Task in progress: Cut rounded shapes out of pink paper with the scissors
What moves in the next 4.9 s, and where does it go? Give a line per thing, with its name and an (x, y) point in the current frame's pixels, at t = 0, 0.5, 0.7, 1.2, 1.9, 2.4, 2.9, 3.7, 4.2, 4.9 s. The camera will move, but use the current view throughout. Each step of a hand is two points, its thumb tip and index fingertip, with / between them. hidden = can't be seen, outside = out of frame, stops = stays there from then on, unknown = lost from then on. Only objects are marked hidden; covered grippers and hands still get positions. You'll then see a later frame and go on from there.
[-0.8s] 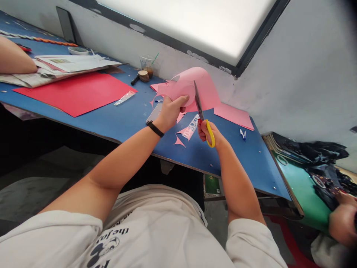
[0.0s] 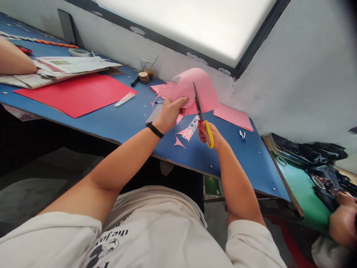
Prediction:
left hand: (190, 96)/(178, 107) (187, 94)/(179, 104) (186, 92)/(178, 102) (186, 89)/(178, 98) (184, 84)/(176, 98) (187, 84)/(178, 97) (190, 90)/(180, 100) (185, 88)/(178, 98) (186, 85)/(179, 98) (188, 86)/(179, 100)

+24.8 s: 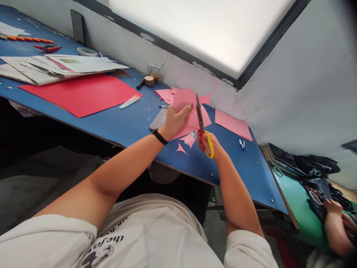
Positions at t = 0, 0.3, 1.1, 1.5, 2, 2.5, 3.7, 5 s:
left hand: (197, 100)/(183, 116) (196, 97)/(182, 115) (194, 96)/(183, 113) (194, 99)/(185, 114) (195, 101)/(184, 114) (195, 101)/(182, 114) (193, 102)/(181, 114) (190, 95)/(180, 109)

